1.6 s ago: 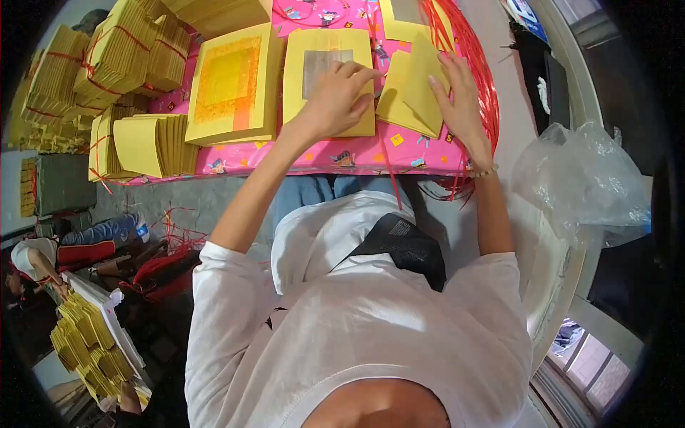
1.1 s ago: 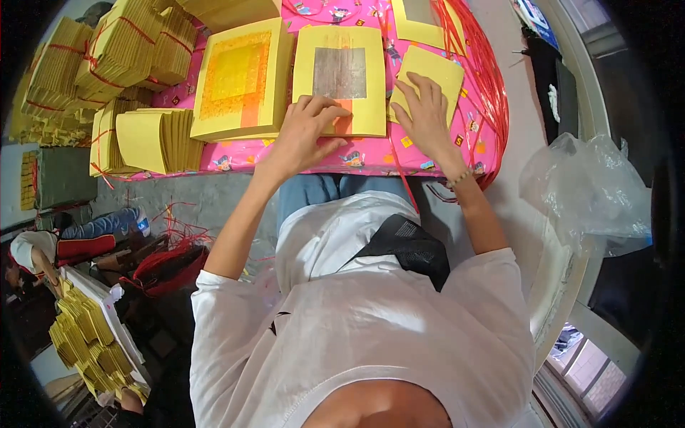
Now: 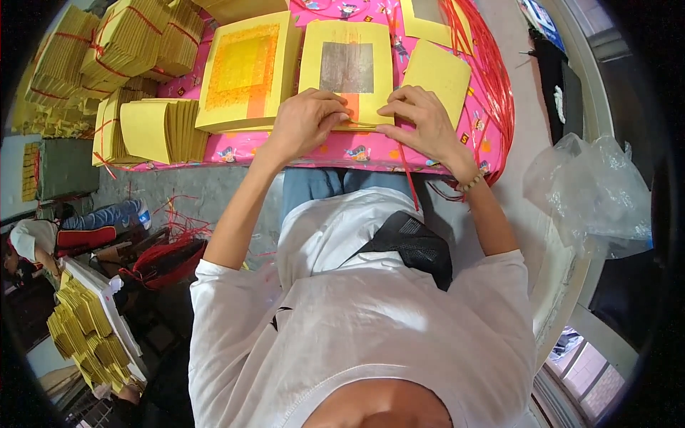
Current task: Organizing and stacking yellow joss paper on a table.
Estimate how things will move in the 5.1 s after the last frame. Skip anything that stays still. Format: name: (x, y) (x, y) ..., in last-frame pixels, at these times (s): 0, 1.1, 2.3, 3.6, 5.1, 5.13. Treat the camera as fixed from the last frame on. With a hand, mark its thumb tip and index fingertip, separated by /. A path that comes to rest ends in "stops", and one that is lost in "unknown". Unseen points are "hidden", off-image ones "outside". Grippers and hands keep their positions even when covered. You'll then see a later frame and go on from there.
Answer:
yellow joss paper sheaf with silver foil: (347, 74) (354, 38) (361, 61) (364, 72) (360, 105) (362, 108)
left hand: (343, 117)/(344, 110) (332, 69)/(344, 49) (353, 73)/(343, 51) (359, 66)/(351, 53) (355, 107)/(345, 70) (356, 109)/(346, 71)
right hand: (384, 130)/(388, 113) (376, 79)/(409, 43) (367, 86)/(371, 49) (375, 65)/(369, 52) (399, 82)/(388, 87) (400, 85)/(389, 88)

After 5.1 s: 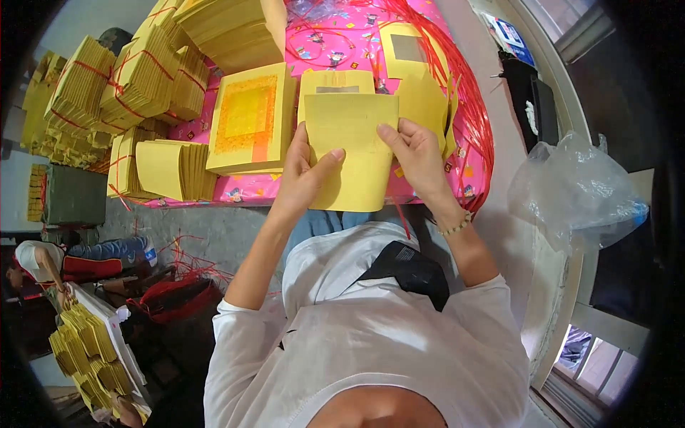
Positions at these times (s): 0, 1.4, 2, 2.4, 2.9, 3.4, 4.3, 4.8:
yellow joss paper sheaf with silver foil: (349, 150) (376, 107) (425, 119) (419, 120) (423, 121) (420, 121) (415, 115) (415, 115)
left hand: (345, 151)/(334, 118) (345, 102)/(337, 78) (418, 113)/(409, 107) (413, 115)/(398, 100) (418, 121)/(400, 103) (405, 114)/(399, 82) (344, 152)/(347, 135) (335, 170)/(338, 151)
right hand: (381, 126)/(372, 130) (440, 139)/(447, 125) (423, 151)/(441, 125) (449, 148)/(445, 122) (436, 141)/(441, 122) (429, 144)/(439, 122) (398, 141)/(393, 118) (390, 149)/(383, 128)

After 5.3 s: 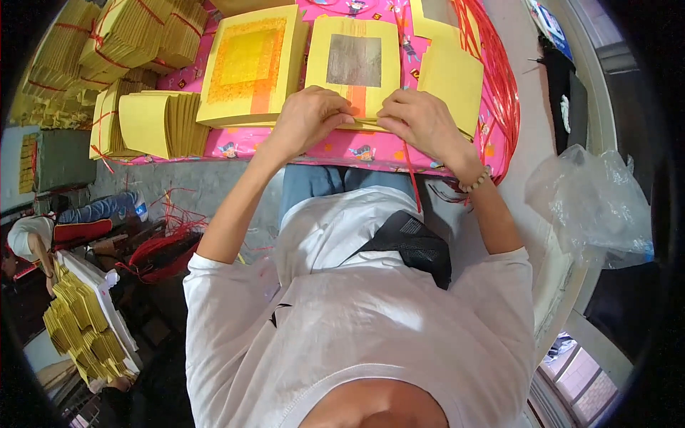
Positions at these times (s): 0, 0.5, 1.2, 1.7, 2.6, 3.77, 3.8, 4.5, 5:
yellow joss paper sheaf with silver foil: (354, 71) (355, 69) (357, 38) (372, 71) (373, 83) (376, 86) (375, 85) (377, 96) (374, 117)
left hand: (349, 119)/(347, 112) (347, 113)/(346, 109) (328, 69)/(337, 53) (352, 81)/(353, 63) (359, 76)/(358, 66) (361, 77)/(360, 66) (361, 79)/(359, 65) (357, 101)/(350, 71) (356, 112)/(351, 84)
right hand: (385, 124)/(389, 117) (386, 115)/(389, 113) (394, 76)/(422, 41) (377, 104)/(383, 53) (387, 78)/(376, 66) (385, 83)/(379, 70) (385, 84)/(380, 70) (403, 89)/(393, 73) (419, 89)/(402, 84)

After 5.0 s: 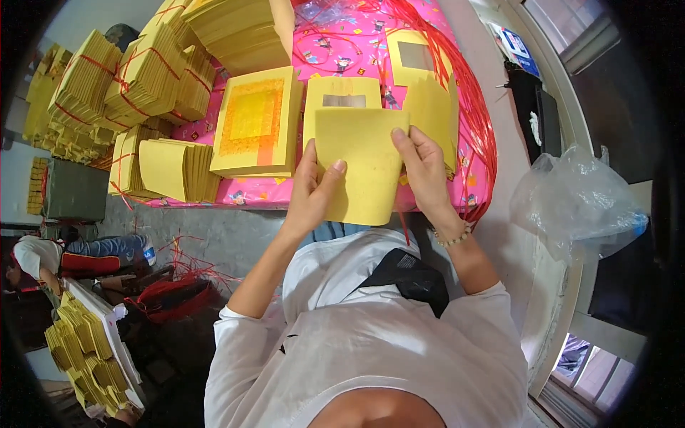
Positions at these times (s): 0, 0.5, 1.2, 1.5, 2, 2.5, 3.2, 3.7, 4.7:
yellow joss paper sheaf with silver foil: (360, 164) (372, 167) (378, 156) (401, 123) (439, 125) (437, 129) (432, 133) (429, 123) (429, 123)
left hand: (344, 160)/(339, 137) (346, 159)/(342, 136) (338, 149)/(332, 126) (358, 113)/(357, 96) (423, 111)/(414, 116) (424, 121)/(408, 113) (424, 123)/(406, 112) (356, 149)/(359, 132) (340, 168)/(339, 162)
right hand: (394, 135)/(381, 133) (384, 176)/(374, 178) (440, 181)/(435, 173) (460, 138)/(469, 123) (430, 152)/(448, 122) (444, 155)/(467, 118) (434, 135)/(443, 111) (438, 126)/(446, 101) (379, 168)/(383, 162)

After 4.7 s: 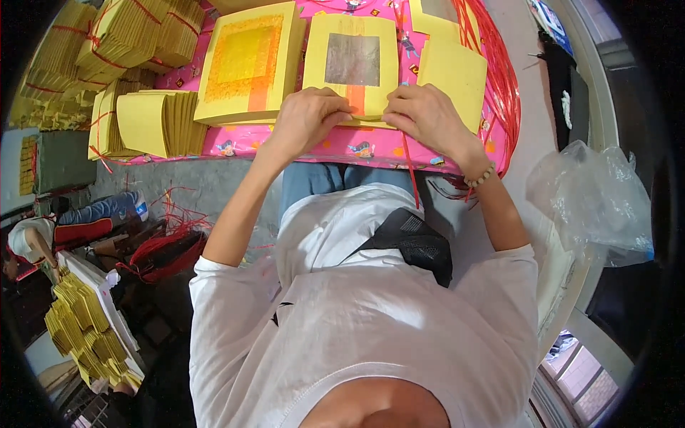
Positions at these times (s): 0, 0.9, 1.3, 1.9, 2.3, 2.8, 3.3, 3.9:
yellow joss paper sheaf with silver foil: (352, 67) (353, 67) (353, 62) (383, 49) (394, 72) (395, 88) stops
left hand: (346, 116)/(345, 110) (347, 112)/(343, 109) (348, 111)/(356, 95) (347, 68)/(351, 49) (360, 79)/(344, 55) (373, 92)/(368, 64) (371, 72)/(372, 61) (376, 81)/(370, 53)
right hand: (391, 120)/(396, 113) (391, 110)/(399, 109) (389, 106)/(398, 99) (394, 75)/(403, 35) (388, 102)/(388, 63) (395, 104)/(401, 73) (394, 91)/(395, 67) (391, 96)/(395, 71)

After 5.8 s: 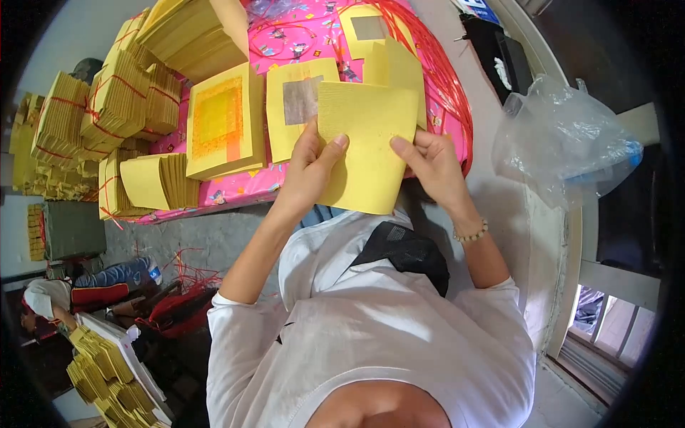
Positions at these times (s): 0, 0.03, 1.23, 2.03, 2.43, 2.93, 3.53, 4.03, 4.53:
yellow joss paper sheaf with silver foil: (364, 146) (367, 147) (377, 75) (393, 94) (396, 94) (396, 96) (391, 96) (386, 88) (386, 88)
left hand: (346, 136)/(343, 109) (348, 137)/(345, 111) (351, 62)/(355, 55) (383, 85)/(374, 88) (385, 86)/(373, 86) (387, 88)/(371, 84) (371, 94)/(365, 77) (311, 154)/(309, 133) (306, 154)/(304, 144)
right hand: (394, 140)/(383, 139) (395, 142)/(384, 141) (423, 106)/(430, 88) (423, 117)/(424, 87) (417, 89)/(418, 73) (404, 97)/(409, 78) (405, 98)/(409, 77) (370, 113)/(369, 90) (343, 148)/(346, 135)

